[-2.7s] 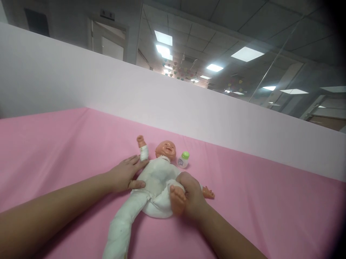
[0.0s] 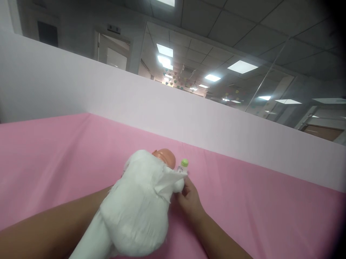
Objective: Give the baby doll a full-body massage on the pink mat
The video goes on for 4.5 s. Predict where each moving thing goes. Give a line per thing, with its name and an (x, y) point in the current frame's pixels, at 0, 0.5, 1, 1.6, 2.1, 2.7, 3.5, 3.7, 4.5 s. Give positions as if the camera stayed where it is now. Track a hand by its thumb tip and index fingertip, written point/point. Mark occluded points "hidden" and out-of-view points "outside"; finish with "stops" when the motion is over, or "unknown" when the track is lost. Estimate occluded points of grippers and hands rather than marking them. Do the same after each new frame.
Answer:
baby doll in white suit: (143, 194) (160, 192) (172, 192) (164, 181) (159, 174) (161, 175) (163, 176) (162, 175) (162, 185)
right hand: (174, 191)/(174, 185) (187, 182)/(188, 180) unknown

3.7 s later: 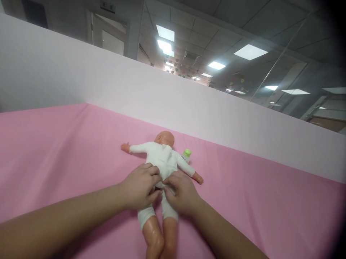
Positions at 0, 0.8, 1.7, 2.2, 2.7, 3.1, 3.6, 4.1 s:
baby doll in white suit: (162, 165) (163, 175) (160, 177) stops
left hand: (160, 193)/(163, 187) (159, 183)/(161, 186) (159, 185)/(165, 177) (158, 178)/(161, 174) (159, 167)/(156, 169) (160, 166)/(161, 164) (160, 166)/(164, 160) (160, 165)/(160, 155)
right hand: (167, 190)/(163, 188) (169, 188)/(165, 190) (165, 186)/(162, 175) (164, 187)/(162, 173) (164, 169)/(166, 173) (164, 169)/(161, 164) (163, 169)/(162, 156) (163, 168)/(163, 154)

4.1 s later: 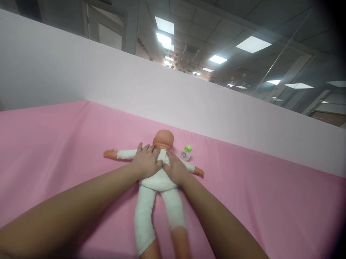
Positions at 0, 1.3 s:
baby doll in white suit: (161, 170) (158, 164)
left hand: (161, 161)/(160, 151) (157, 147)/(158, 150)
right hand: (164, 163)/(164, 150) (172, 154)/(162, 159)

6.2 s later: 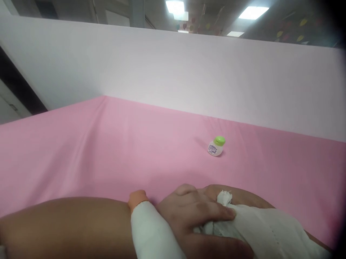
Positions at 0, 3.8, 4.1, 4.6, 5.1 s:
baby doll in white suit: hidden hidden (204, 187) (195, 172) (188, 163)

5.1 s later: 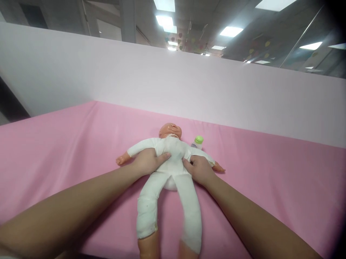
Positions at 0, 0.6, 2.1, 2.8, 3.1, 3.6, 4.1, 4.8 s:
baby doll in white suit: (172, 160) (171, 159) (168, 167) stops
right hand: (183, 159)/(189, 170) (185, 159)/(185, 159) (176, 129)/(180, 125) (178, 129)/(179, 125) (176, 130)/(178, 125) (174, 127)/(178, 125) (175, 130)/(178, 125) (178, 130)/(178, 126)

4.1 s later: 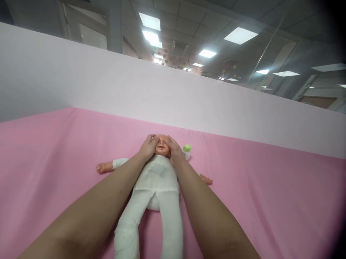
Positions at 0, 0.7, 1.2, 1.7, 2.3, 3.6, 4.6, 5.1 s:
left hand: (158, 137)/(157, 136) (156, 136)/(157, 135) (161, 140)/(158, 136) (159, 138)/(158, 135) (159, 138)/(159, 135) (162, 140)/(159, 136) (160, 150)/(158, 143) (160, 149)/(157, 141)
right hand: (165, 140)/(168, 135) (168, 140)/(168, 136) (164, 140)/(169, 137) (167, 141)/(169, 136) (169, 139)/(168, 137) (163, 139)/(169, 137) (162, 151)/(168, 143) (162, 150)/(168, 142)

